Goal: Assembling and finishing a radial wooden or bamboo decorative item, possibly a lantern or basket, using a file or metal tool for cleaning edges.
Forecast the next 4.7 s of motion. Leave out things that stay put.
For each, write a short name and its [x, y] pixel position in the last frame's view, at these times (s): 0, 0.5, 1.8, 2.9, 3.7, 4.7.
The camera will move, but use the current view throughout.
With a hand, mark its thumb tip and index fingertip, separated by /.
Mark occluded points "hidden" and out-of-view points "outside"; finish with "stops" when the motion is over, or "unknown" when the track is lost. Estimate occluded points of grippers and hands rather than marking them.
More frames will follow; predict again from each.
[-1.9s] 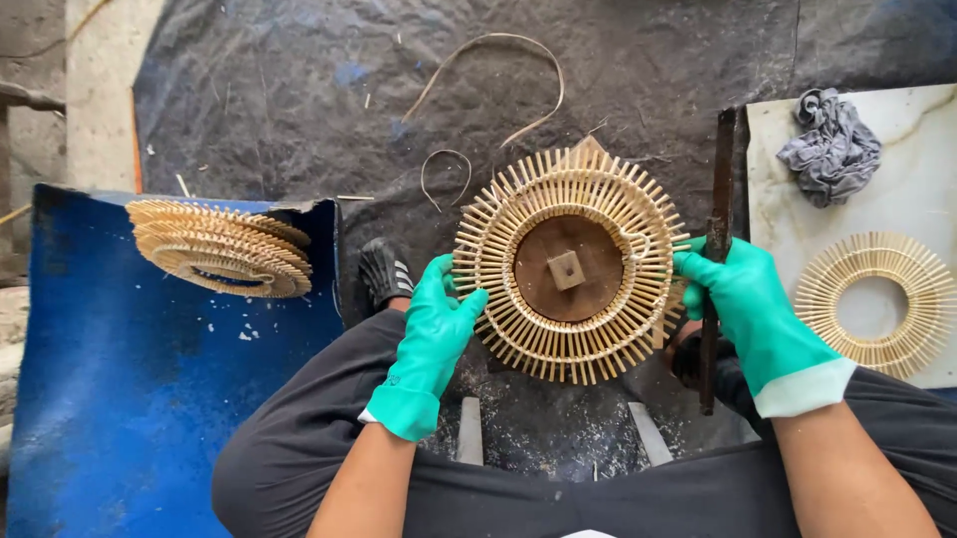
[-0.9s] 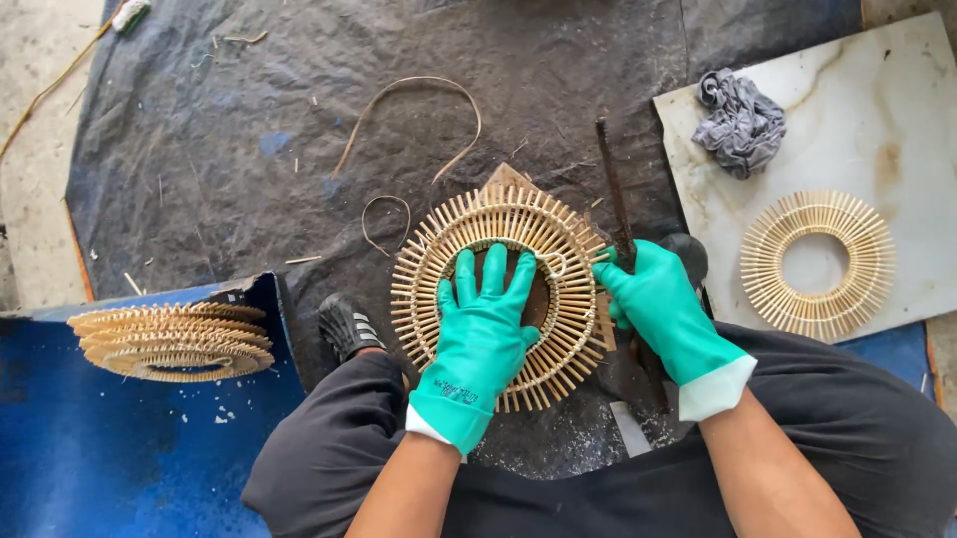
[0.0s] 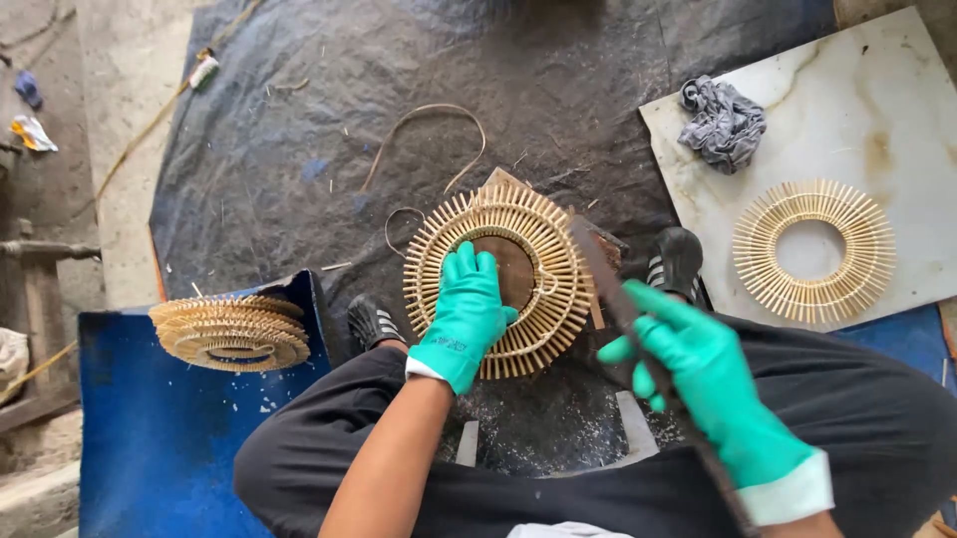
long dark metal file: [658, 374] [633, 389] [649, 385] [641, 384] [617, 402] [639, 400]
right hand: [642, 322]/[632, 292] [609, 339]/[594, 312] [636, 339]/[627, 309] [639, 350]/[629, 324] [598, 349]/[586, 323] [628, 350]/[614, 321]

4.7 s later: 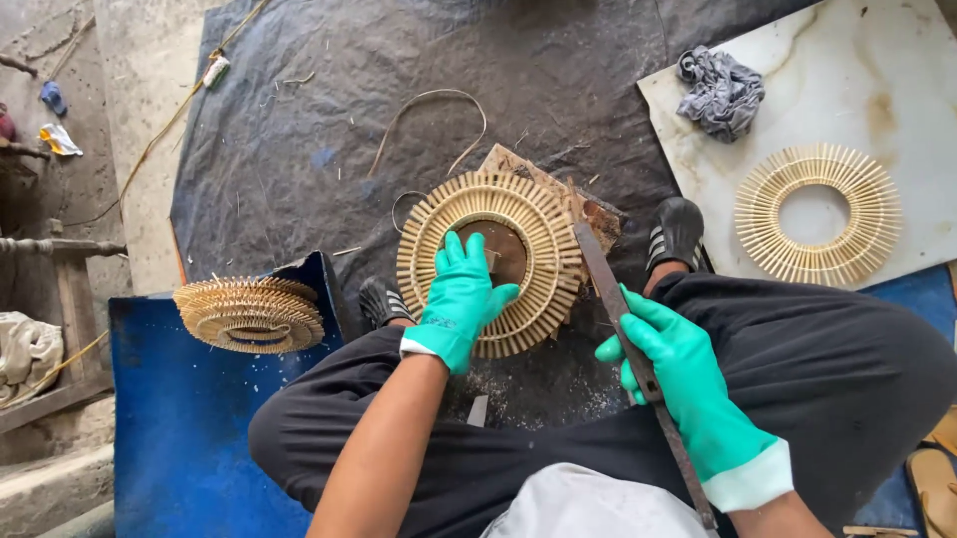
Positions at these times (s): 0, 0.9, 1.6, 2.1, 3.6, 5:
radial bamboo ring with wooden center disc: [489, 263] [489, 271] [486, 272] [487, 282] [485, 278] [509, 287]
long dark metal file: [640, 371] [635, 372] [637, 371] [638, 377] [628, 386] [563, 177]
left hand: [506, 296]/[477, 239] [505, 307]/[485, 239] [512, 307]/[495, 247] [510, 309]/[494, 251] [498, 311]/[482, 253] [445, 303]/[442, 288]
right hand: [628, 322]/[616, 296] [618, 317]/[610, 292] [621, 326]/[614, 300] [617, 327]/[606, 301] [617, 345]/[610, 318] [597, 261]/[598, 225]

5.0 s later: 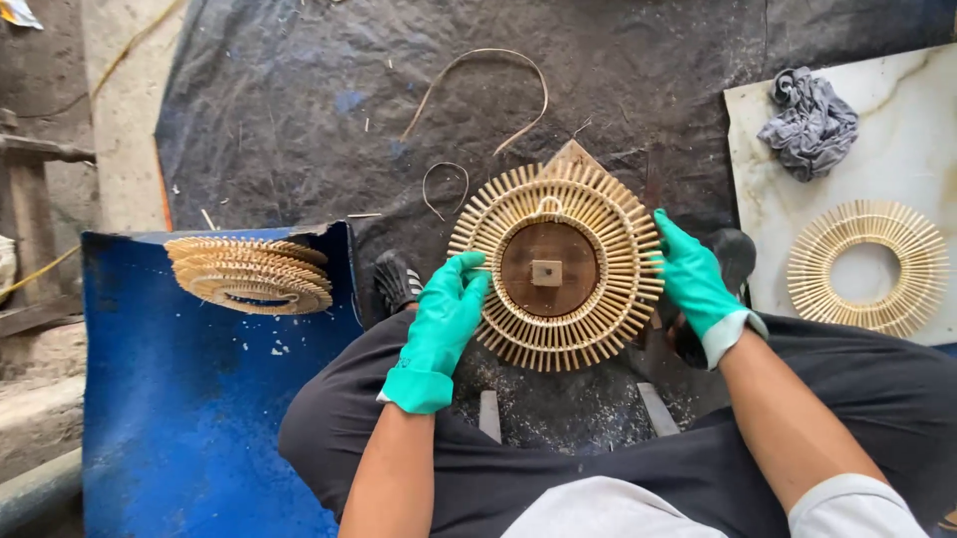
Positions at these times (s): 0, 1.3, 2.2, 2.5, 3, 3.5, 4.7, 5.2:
left hand: [484, 280]/[481, 260] [512, 235]/[499, 212] [510, 236]/[519, 206] [500, 242]/[514, 214] [505, 248]/[509, 227] [498, 246]/[503, 215] [448, 279]/[442, 251] [463, 275]/[460, 256]
right hand: [651, 253]/[660, 213] [652, 207]/[652, 177] [592, 229]/[621, 238] [572, 213]/[605, 230] [568, 201]/[603, 216] [635, 174]/[658, 212] [652, 227]/[648, 217] [625, 228]/[644, 226]

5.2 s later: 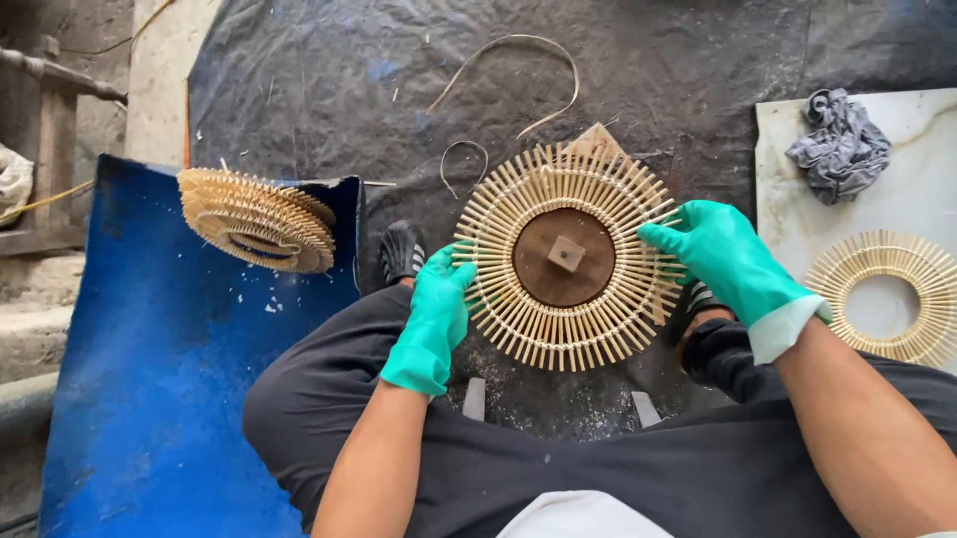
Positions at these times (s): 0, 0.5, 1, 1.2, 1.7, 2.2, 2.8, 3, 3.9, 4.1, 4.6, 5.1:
radial bamboo ring with wooden center disc: [565, 257] [564, 260] [554, 249] [549, 253] [535, 267] [534, 262] [570, 285] [564, 277] [581, 280] [586, 297] [585, 291] [590, 277]
left hand: [474, 262]/[473, 242] [589, 313]/[598, 217] [553, 310]/[557, 216] [545, 296]/[541, 212] [535, 269]/[526, 226] [412, 208]/[449, 207] [475, 284]/[456, 290] [480, 262]/[460, 245] [582, 222]/[570, 193] [575, 226]/[561, 202] [580, 224]/[561, 179] [574, 207]/[565, 166]
right hand: [643, 231]/[663, 233] [640, 229]/[662, 229] [659, 221]/[688, 215] [695, 200]/[719, 195] [701, 171]/[709, 157] [658, 206]/[647, 236] [691, 189]/[687, 206] [709, 186]/[713, 204] [605, 205]/[633, 219] [600, 210]/[630, 217] [604, 200]/[629, 208] [600, 183]/[616, 185]

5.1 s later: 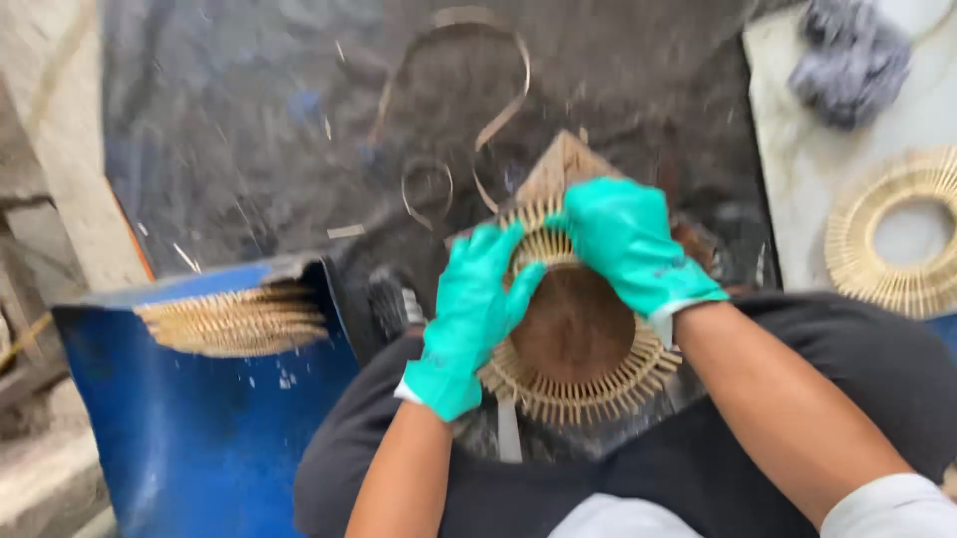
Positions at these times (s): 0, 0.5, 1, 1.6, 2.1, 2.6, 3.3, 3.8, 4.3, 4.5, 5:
radial bamboo ring with wooden center disc: [574, 317] [562, 334] [561, 319] [557, 326] [573, 325] [564, 320] [555, 320] [564, 331] [568, 325] [576, 327] [559, 323]
left hand: [539, 266]/[519, 222] [519, 285]/[497, 244] [548, 271]/[522, 228] [518, 249]/[490, 253] [505, 255]/[486, 266] [457, 281]/[453, 262] [473, 261]/[469, 254] [466, 290]/[455, 277] [524, 344]/[477, 270] [523, 344]/[475, 277] [530, 337]/[475, 256]
right hand: [563, 213]/[582, 211] [585, 233]/[618, 230] [556, 233]/[595, 235] [565, 240]/[602, 242] [554, 242]/[589, 234] [650, 193]/[684, 202] [503, 237]/[527, 233] [571, 212]/[587, 201] [571, 244]/[602, 237] [608, 181]/[639, 184] [543, 238]/[580, 233]

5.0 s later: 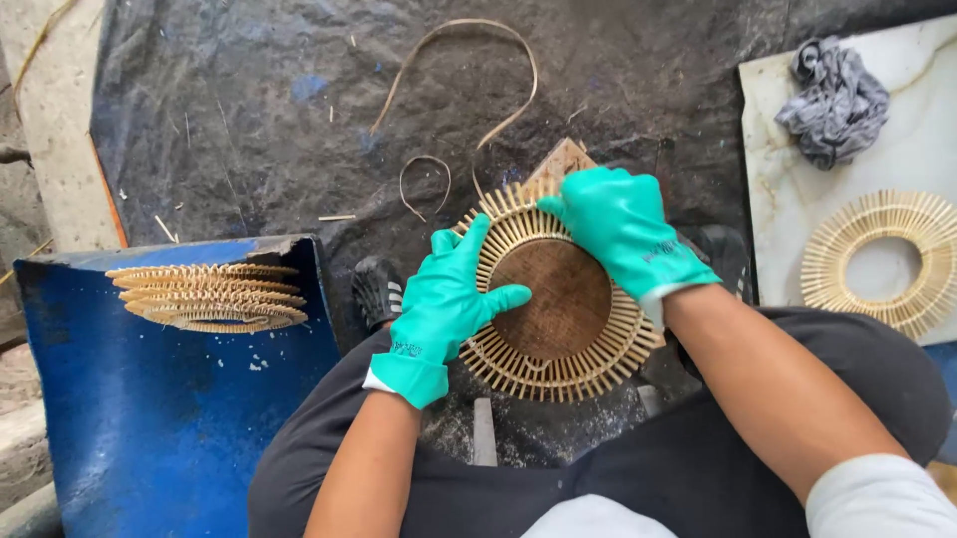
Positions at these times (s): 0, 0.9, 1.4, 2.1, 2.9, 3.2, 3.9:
radial bamboo ring with wooden center disc: [553, 296] [554, 310] [563, 313] [554, 298] [558, 294] [561, 284] [571, 298]
left hand: [527, 301]/[478, 217] [535, 302]/[484, 220] [535, 307]/[496, 225] [535, 306]/[486, 220] [529, 298]/[473, 219] [527, 290]/[461, 225] [573, 289]/[528, 217]
right hand: [546, 207]/[583, 206] [587, 224]/[619, 226] [576, 208]/[610, 208] [572, 215]/[608, 220] [665, 201]/[686, 219] [701, 220]/[747, 209] [760, 298]/[748, 306]

